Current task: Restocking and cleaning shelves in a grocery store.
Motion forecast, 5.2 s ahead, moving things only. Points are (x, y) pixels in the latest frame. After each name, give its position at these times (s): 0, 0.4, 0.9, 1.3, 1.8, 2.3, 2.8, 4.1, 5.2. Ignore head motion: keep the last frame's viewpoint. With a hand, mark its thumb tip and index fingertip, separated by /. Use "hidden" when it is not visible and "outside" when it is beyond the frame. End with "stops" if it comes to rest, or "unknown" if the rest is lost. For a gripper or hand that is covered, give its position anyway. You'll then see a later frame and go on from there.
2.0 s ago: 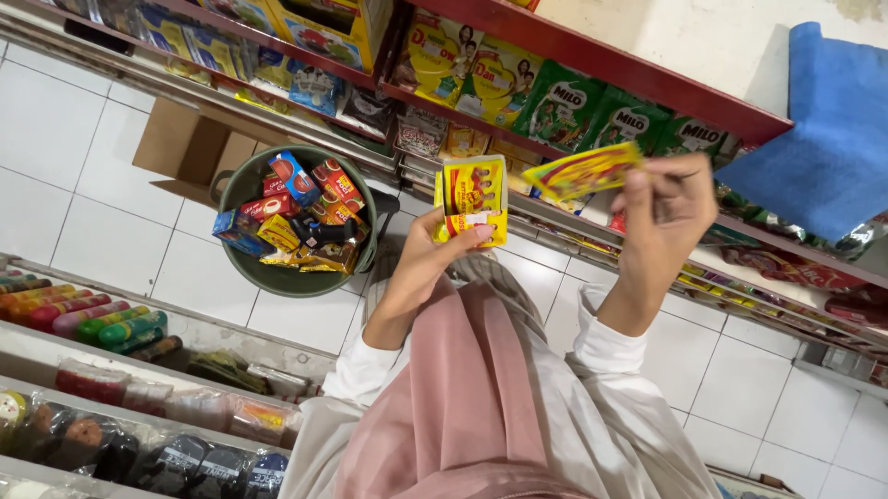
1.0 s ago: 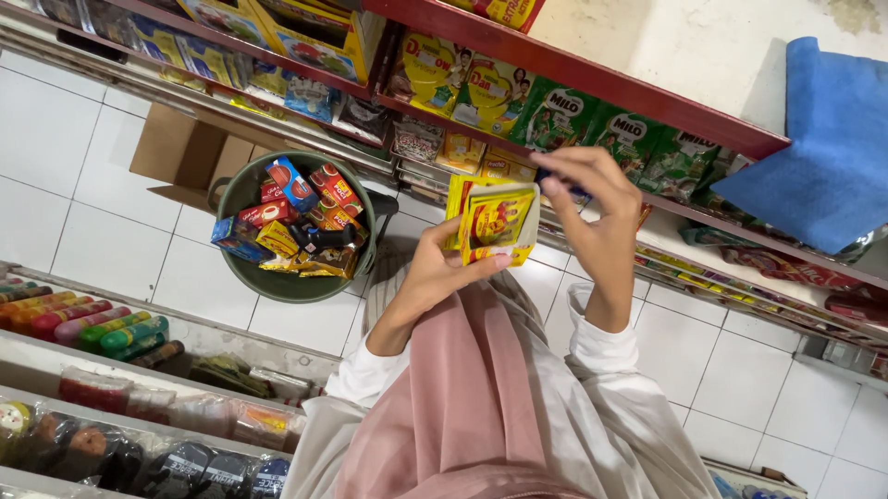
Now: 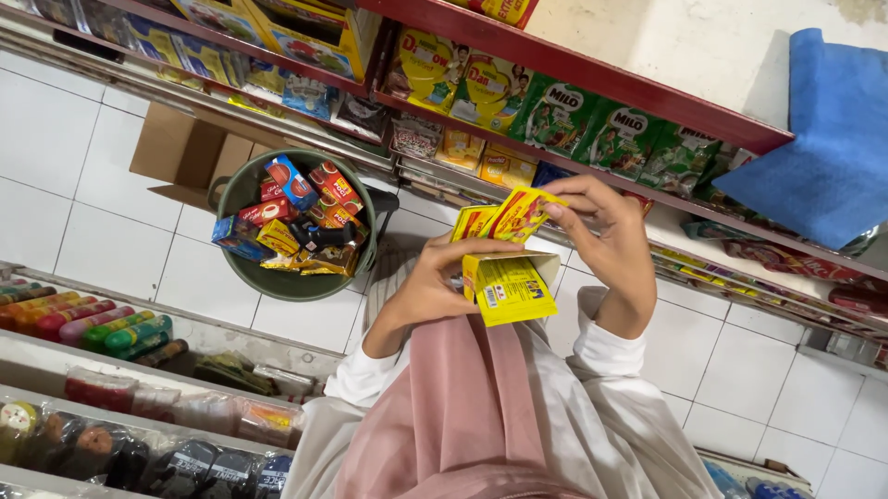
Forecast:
open yellow sachet box: (508, 277) (488, 210) (503, 223) (519, 280) (521, 285) (488, 209) (503, 228) (518, 268) (519, 253)
stack of yellow sachets: (475, 223) (449, 193) (464, 196) (504, 230) (491, 230) (447, 193) (464, 199) (478, 224) hidden
yellow Extra Joss sachet: (522, 215) (578, 198) (505, 206) hidden hidden hidden hidden hidden hidden
yellow Extra Joss sachet: hidden hidden hidden hidden (523, 227) (653, 179) (514, 202) hidden hidden
yellow Extra Joss sachet: hidden hidden hidden hidden hidden hidden hidden (516, 216) (527, 253)
left hand: (499, 309)/(514, 245) (493, 248)/(494, 220) (506, 255)/(503, 222) (510, 305)/(525, 246) (501, 313)/(528, 251) (490, 249)/(492, 223) (503, 256)/(500, 227) (511, 302)/(519, 243) (510, 284)/(503, 235)
right hand: (553, 205)/(552, 192) (618, 190)/(624, 177) (537, 197)/(532, 163) (546, 217)/(546, 185) (537, 223)/(537, 210) (670, 177)/(674, 168) (552, 196)/(542, 169) (550, 210)/(548, 196) (563, 201)/(564, 169)

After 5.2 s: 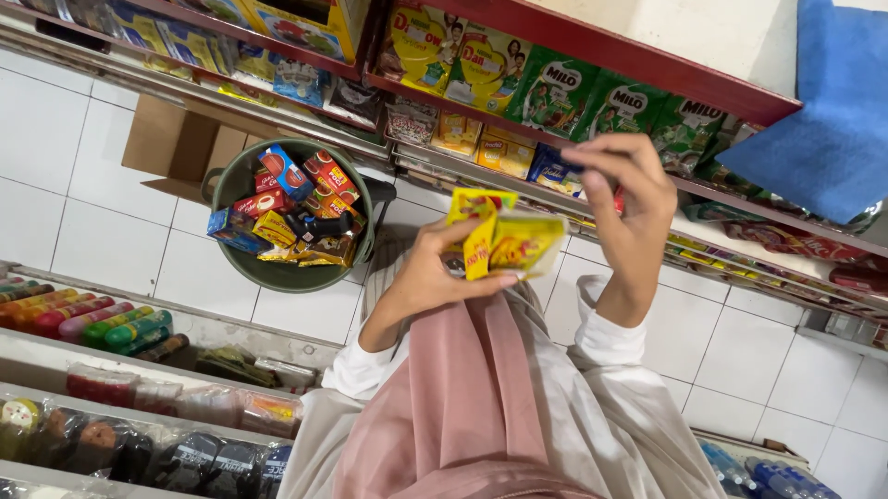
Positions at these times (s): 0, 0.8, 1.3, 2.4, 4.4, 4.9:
open yellow sachet box: (513, 247) (502, 241) (490, 217) (504, 219) hidden hidden
yellow Extra Joss sachet: (480, 205) (592, 155) (555, 195) (507, 214) hidden hidden
left hand: (505, 278)/(498, 229) (497, 280)/(498, 234) (496, 248)/(487, 213) (503, 251)/(490, 192) (133, 218)/(139, 179) (260, 294)/(265, 290)
right hand: (555, 193)/(556, 160) (584, 190)/(613, 117) (539, 203)/(572, 156) (523, 241)/(545, 150) unknown

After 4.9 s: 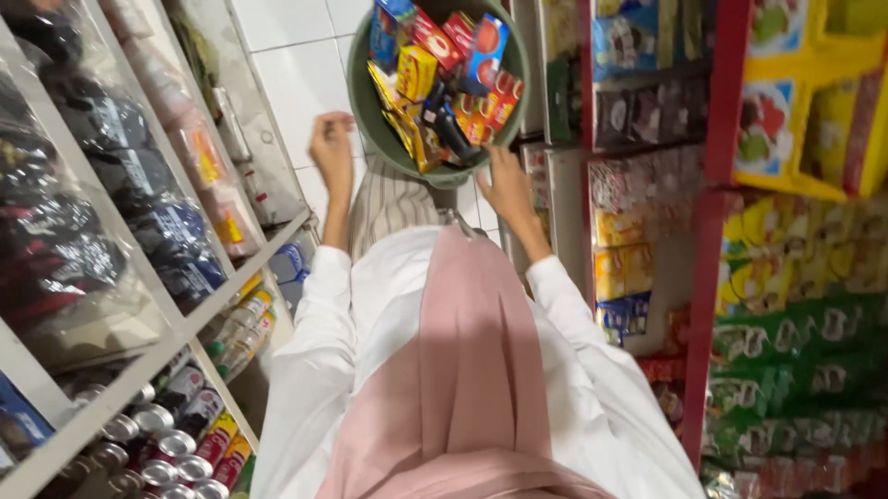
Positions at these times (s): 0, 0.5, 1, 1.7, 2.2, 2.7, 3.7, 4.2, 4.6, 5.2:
closed yellow Extra Joss box: (415, 72) (407, 96) (403, 108) (376, 134) (400, 138) (415, 140) (355, 107) (442, 111) (632, 295) outside
black barcode scanner: (447, 122) (447, 122) (436, 135) (522, 109) (503, 246) (473, 256) (457, 142) (458, 169) (466, 188) (466, 188)
left hand: (339, 114)/(345, 116) (414, 110)/(385, 95) (412, 114)/(384, 94) (340, 139)/(356, 88) (389, 164)/(390, 86) (412, 173)/(406, 87) (308, 115)/(333, 74) (421, 131)/(422, 80) (619, 333)/(697, 326) outside
right hand: (482, 164)/(487, 146) (451, 188)/(464, 167) (443, 181)/(458, 139) (504, 165)/(517, 132) (492, 254)/(506, 228) (461, 270)/(467, 253) (454, 154)/(471, 136) (463, 163)/(479, 130) (684, 404)/(711, 315) outside

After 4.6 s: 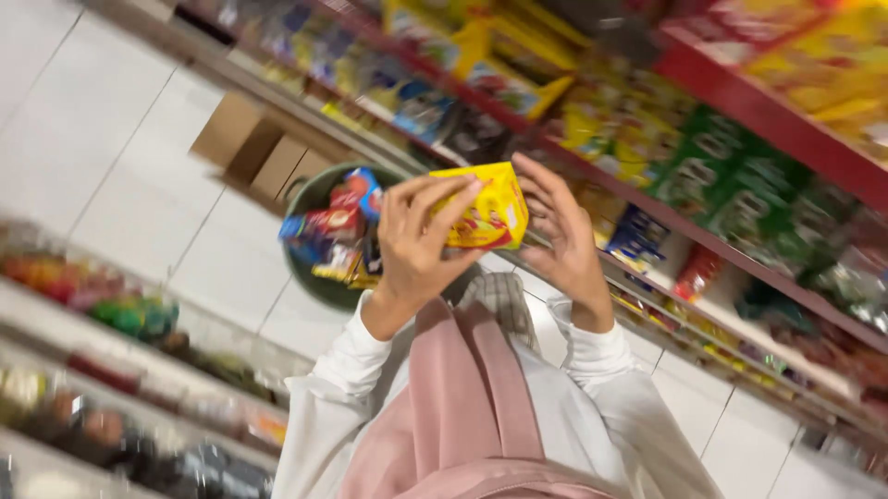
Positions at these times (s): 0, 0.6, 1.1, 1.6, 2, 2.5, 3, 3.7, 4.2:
closed yellow Extra Joss box: (479, 207) (813, 340) (842, 296) (708, 148) (712, 129) outside outside outside outside
left hand: (487, 236)/(472, 182) (722, 364)/(784, 340) (772, 322)/(795, 201) (682, 187)/(652, 91) (688, 166)/(649, 63) (885, 280)/outside outside (817, 289)/outside (795, 100)/(860, 26)
right hand: (541, 234)/(515, 166) (843, 382)/(887, 331) outside outside outside outside outside outside outside

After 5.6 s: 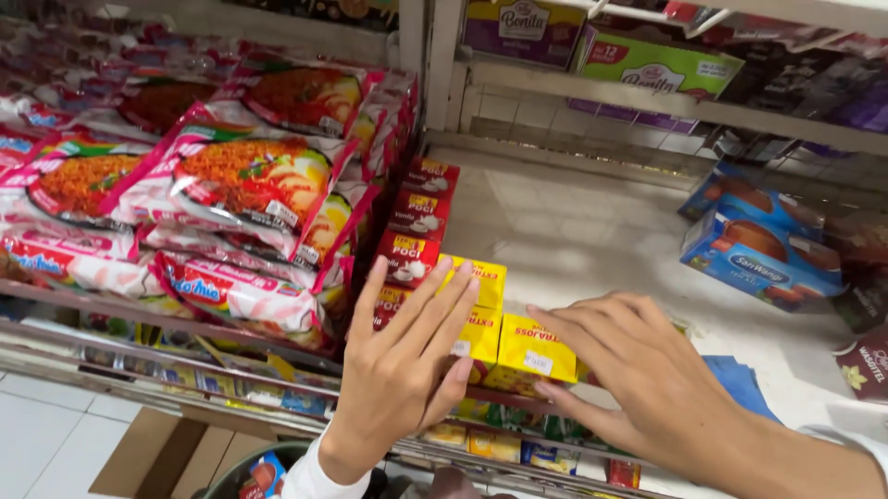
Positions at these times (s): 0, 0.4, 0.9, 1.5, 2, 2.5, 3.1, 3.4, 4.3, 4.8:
open yellow sachet box: (594, 337) (594, 337) (594, 337) (617, 394) (552, 378) (503, 372) stops
closed yellow Extra Joss box: (534, 355) (542, 330) (534, 320) (520, 316) stops
blue cleaning cloth: (735, 388) (735, 388) (735, 388) (735, 388) (735, 388) (713, 363) (784, 424) (821, 440) (658, 320) outside
left hand: (463, 348)/(467, 281) (454, 342)/(464, 292) (454, 339)/(463, 292) (487, 357)/(461, 300) (497, 354)/(467, 299) (496, 379)/(462, 296) (610, 455)/(642, 437) (616, 453)/(646, 438) (613, 452)/(640, 443) outside
right hand: (546, 391)/(538, 308) (553, 359)/(543, 286) (541, 351)/(537, 271) (665, 382)/(649, 355) (606, 396)/(593, 353) (666, 421)/(661, 347) (739, 483)/(720, 435) (853, 431)/(815, 423) (629, 390)/(589, 339) outside/(829, 486)

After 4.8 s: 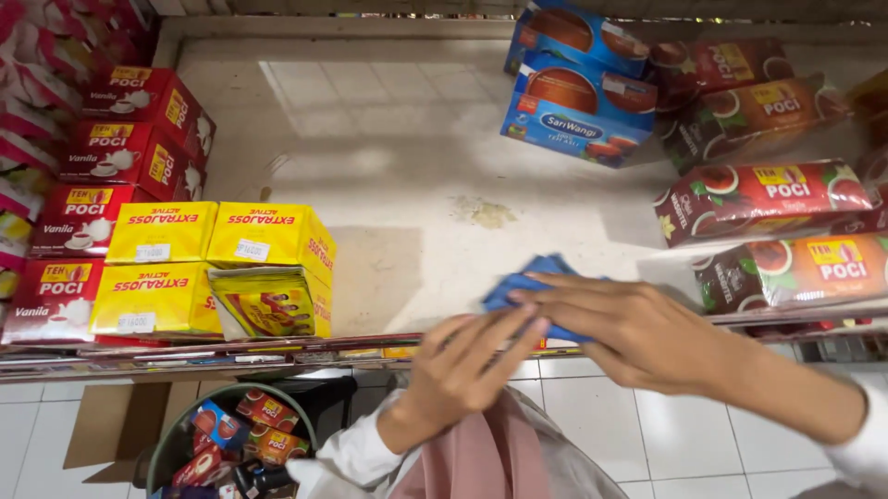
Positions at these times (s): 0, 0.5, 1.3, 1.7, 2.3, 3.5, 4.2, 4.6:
blue cleaning cloth: (538, 295) (582, 257) (618, 228) (442, 271) (615, 279) (366, 282) (554, 214) (507, 285)
left hand: (510, 339)/(536, 317) (564, 340)/(554, 290) (490, 293)/(461, 250) (482, 315)/(406, 227) (662, 321)/(648, 259) (370, 359)/(382, 340) (363, 355)/(374, 338) (375, 353)/(383, 339)
right hand: (591, 342)/(530, 303) (637, 291)/(573, 253) (655, 268)/(616, 215) (493, 314)/(441, 266) (658, 339)/(637, 314) (419, 298)/(368, 283) (576, 246)/(566, 212) (538, 304)/(508, 280)

